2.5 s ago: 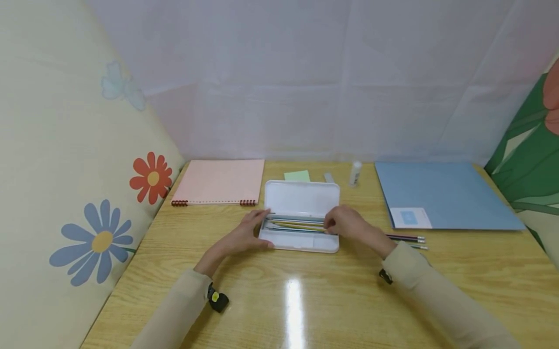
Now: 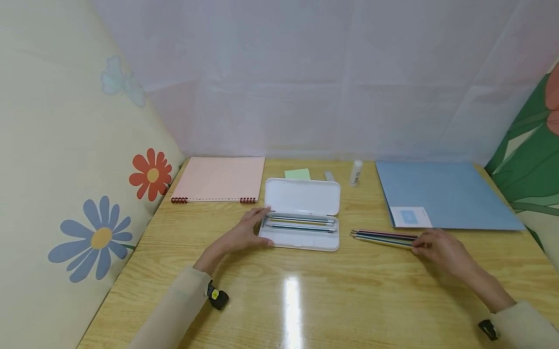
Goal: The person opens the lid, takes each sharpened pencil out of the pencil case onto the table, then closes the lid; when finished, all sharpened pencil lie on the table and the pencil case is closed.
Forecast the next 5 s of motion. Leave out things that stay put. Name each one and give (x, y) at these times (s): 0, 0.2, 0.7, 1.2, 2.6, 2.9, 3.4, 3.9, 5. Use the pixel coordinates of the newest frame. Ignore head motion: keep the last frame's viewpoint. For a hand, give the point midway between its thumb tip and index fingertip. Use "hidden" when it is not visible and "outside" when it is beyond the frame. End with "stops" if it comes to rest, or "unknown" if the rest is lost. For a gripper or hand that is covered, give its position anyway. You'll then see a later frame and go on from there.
yellow pencil: (301, 221) (301, 221) (301, 221) (301, 221) (301, 224) (302, 226) (308, 220) (348, 220) (389, 247)
right hand: (392, 248) (391, 248) (377, 241) (320, 223) (303, 228) (304, 227) (310, 223) (351, 226) (393, 250)

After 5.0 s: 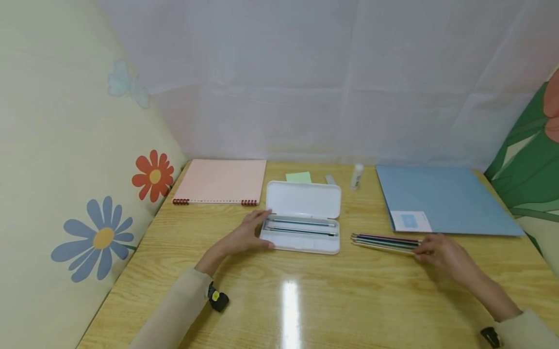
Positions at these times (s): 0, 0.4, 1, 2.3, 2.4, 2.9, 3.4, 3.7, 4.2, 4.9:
teal striped pencil: (302, 222) (302, 222) (302, 222) (302, 222) (302, 221) (301, 224) (302, 228) (302, 226) (323, 218) (387, 235)
right hand: (393, 254) (394, 255) (383, 246) (303, 226) (305, 226) (307, 228) (309, 228) (308, 227) (329, 223) (389, 240)

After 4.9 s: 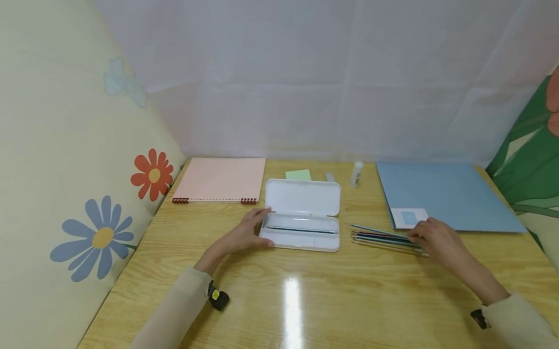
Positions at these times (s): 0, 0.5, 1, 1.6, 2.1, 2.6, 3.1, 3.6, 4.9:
dark teal pencil: (300, 230) (300, 230) (300, 230) (300, 230) (300, 230) (300, 230) (301, 231) (306, 228) (392, 235)
right hand: (389, 238) (395, 244) (395, 244) (355, 230) (309, 230) (305, 231) (305, 233) (306, 229) (399, 240)

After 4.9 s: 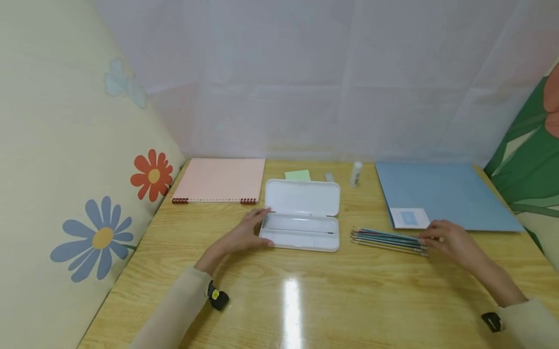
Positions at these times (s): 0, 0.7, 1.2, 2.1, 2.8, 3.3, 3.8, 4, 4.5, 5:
blue-green pencil: (300, 231) (300, 231) (300, 231) (300, 231) (299, 233) (300, 231) (302, 231) (306, 229) (317, 225) (362, 221)
right hand: (399, 240) (401, 247) (398, 246) (313, 231) (298, 232) (301, 234) (303, 231) (305, 229) (320, 225) (362, 224)

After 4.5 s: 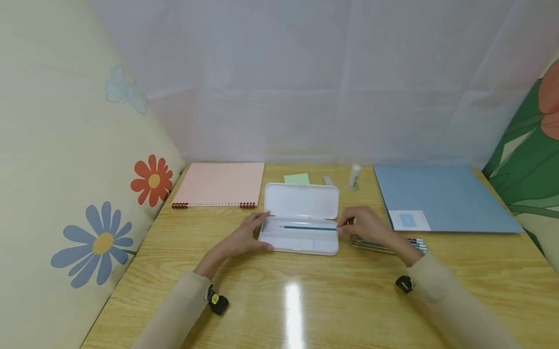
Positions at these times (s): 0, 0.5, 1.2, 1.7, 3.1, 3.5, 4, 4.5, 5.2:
white plastic pencil case: (300, 219) (300, 219) (300, 219) (300, 219) (300, 219) (300, 219) (300, 220) (299, 231) (300, 232)
blue-green pencil: (316, 228) (361, 223) (392, 242) (390, 243) (389, 244) hidden hidden hidden hidden
right hand: (319, 228) (361, 227) (397, 244) (399, 245) (341, 197) (321, 188) (316, 188) (307, 224) (304, 233)

